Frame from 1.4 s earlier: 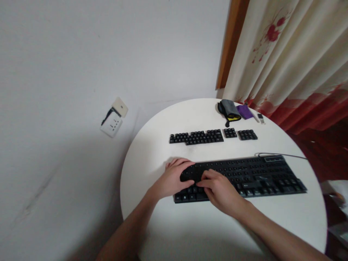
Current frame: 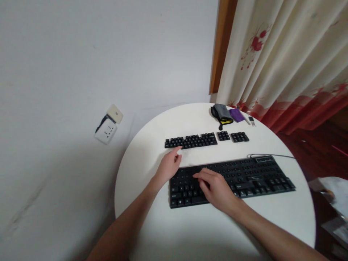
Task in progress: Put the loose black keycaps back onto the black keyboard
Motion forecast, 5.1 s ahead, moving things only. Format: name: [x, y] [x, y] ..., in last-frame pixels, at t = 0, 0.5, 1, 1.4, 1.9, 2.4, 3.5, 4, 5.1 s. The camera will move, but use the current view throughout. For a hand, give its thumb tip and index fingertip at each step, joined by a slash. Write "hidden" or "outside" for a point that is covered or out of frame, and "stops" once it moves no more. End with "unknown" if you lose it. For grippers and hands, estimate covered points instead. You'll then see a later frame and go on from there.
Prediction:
black keycap: [183, 148] [182, 148] [181, 154] [181, 157] [182, 158] [193, 177] [199, 186] stops
black keycap: [186, 147] [185, 147] [187, 156] [189, 159] [197, 161] [208, 163] [201, 186] stops
left hand: [180, 155]/[181, 147] [179, 156]/[182, 146] [180, 157]/[183, 152] [181, 157]/[183, 158] [183, 158]/[184, 157] [193, 178]/[195, 178] [198, 188]/[201, 187] [197, 187]/[199, 185] [196, 188]/[196, 188]
right hand: [202, 180]/[192, 178] [188, 158]/[187, 147] [189, 157]/[187, 155] [190, 159]/[190, 162] [200, 163]/[198, 163] [210, 164]/[209, 165] [203, 186]/[202, 188] stops

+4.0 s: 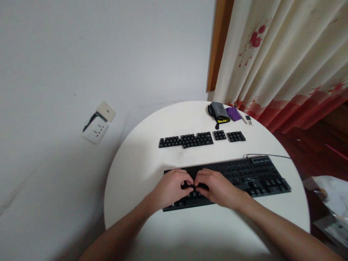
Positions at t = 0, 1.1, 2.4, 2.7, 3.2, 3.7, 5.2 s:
left hand: [191, 189]/[194, 188] [191, 190]/[191, 190] [191, 189]/[193, 188] [192, 189]/[193, 188] [193, 189]/[193, 187] [193, 190]/[195, 189] [182, 161]/[184, 153]
right hand: [198, 189]/[195, 189] [199, 189]/[195, 189] [198, 187]/[195, 189] [198, 188]/[195, 189] [198, 188]/[195, 190] [197, 189]/[196, 190] [204, 170]/[196, 166]

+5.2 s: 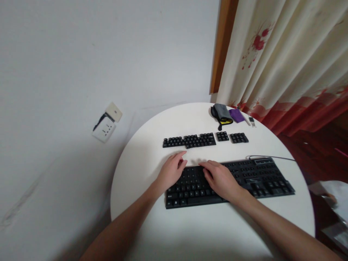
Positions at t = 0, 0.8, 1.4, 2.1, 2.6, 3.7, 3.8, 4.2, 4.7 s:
black keycap: [188, 147] [187, 153] [188, 160] [205, 186] [205, 187] [204, 188] [204, 188] hidden hidden
black keycap: [191, 146] [191, 148] [192, 149] [210, 179] [208, 185] [209, 185] [209, 185] hidden hidden
left hand: [185, 161]/[187, 152] [187, 156]/[189, 153] [189, 163]/[191, 160] [206, 189]/[206, 188] [206, 188]/[206, 188] [204, 190]/[204, 191] [204, 191]/[204, 191] [201, 179]/[206, 179] [208, 192]/[212, 185]
right hand: [206, 170]/[198, 166] [196, 152]/[192, 150] [194, 150]/[192, 150] [214, 184]/[209, 183] [212, 187]/[208, 189] [211, 185]/[210, 186] [212, 186]/[211, 186] [213, 172]/[211, 175] [214, 169]/[212, 173]

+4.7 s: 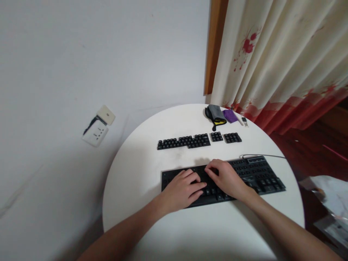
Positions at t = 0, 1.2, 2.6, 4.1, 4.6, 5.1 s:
black keycap: [189, 147] [190, 147] [211, 186] [208, 182] hidden hidden
black keycap: [193, 146] [193, 147] [216, 180] [220, 180] [215, 185] hidden
left hand: [202, 193]/[207, 186] [188, 153]/[190, 146] [211, 186]/[213, 186] [203, 182]/[210, 180] [206, 188]/[213, 189] [205, 188]/[213, 187]
right hand: [208, 170]/[207, 174] [195, 155]/[193, 145] [219, 181]/[212, 179] [223, 181]/[218, 182] [218, 187]/[214, 190] [219, 185]/[217, 190]

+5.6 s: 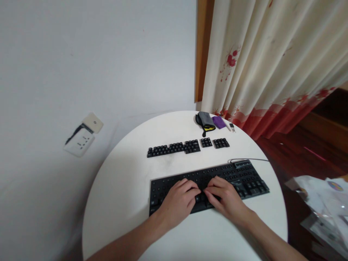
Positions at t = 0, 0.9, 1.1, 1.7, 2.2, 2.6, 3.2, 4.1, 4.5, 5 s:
black keycap: [187, 152] [187, 152] [187, 152] [187, 152] [187, 152] [187, 152] [187, 152] [188, 154] [188, 162] [209, 189]
black keycap: [190, 152] [190, 152] [190, 152] [190, 152] [190, 152] [190, 152] [190, 152] [191, 153] [192, 162] [210, 165]
left hand: [194, 195]/[203, 193] [194, 195]/[203, 193] [193, 194]/[203, 193] [194, 195]/[203, 193] [193, 195]/[203, 192] [193, 195]/[203, 193] [193, 195]/[202, 193] [186, 160]/[188, 154] [186, 163]/[188, 165] [209, 189]/[212, 189]
right hand: [208, 193]/[203, 196] [207, 192]/[205, 197] [207, 193]/[204, 196] [207, 192]/[204, 196] [207, 193]/[204, 196] [207, 193]/[204, 196] [207, 193]/[203, 196] [194, 159]/[191, 154] [194, 163]/[193, 165] [211, 166]/[209, 166]

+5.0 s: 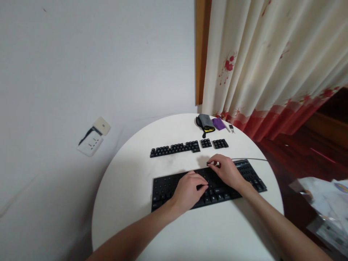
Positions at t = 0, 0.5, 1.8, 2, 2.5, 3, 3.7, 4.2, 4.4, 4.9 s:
black keycap: [208, 164] [208, 167] [210, 185] [211, 185] hidden hidden hidden hidden hidden hidden
wide black keycap: [196, 151] [196, 151] [196, 151] [196, 151] [196, 151] [196, 151] [196, 153] [212, 166] [222, 178] [219, 183]
left hand: [208, 186]/[210, 187] [208, 188]/[210, 189] [208, 190]/[208, 193] [208, 190]/[208, 193] [207, 192]/[213, 186] [211, 196]/[215, 187] stops
right hand: [210, 164]/[208, 164] [210, 168]/[208, 168] [213, 186]/[214, 192] [213, 185]/[216, 193] [225, 172]/[224, 178] [218, 167]/[213, 164] [199, 154]/[197, 155] [216, 168]/[212, 167] [226, 181]/[220, 180] [223, 185]/[216, 184]

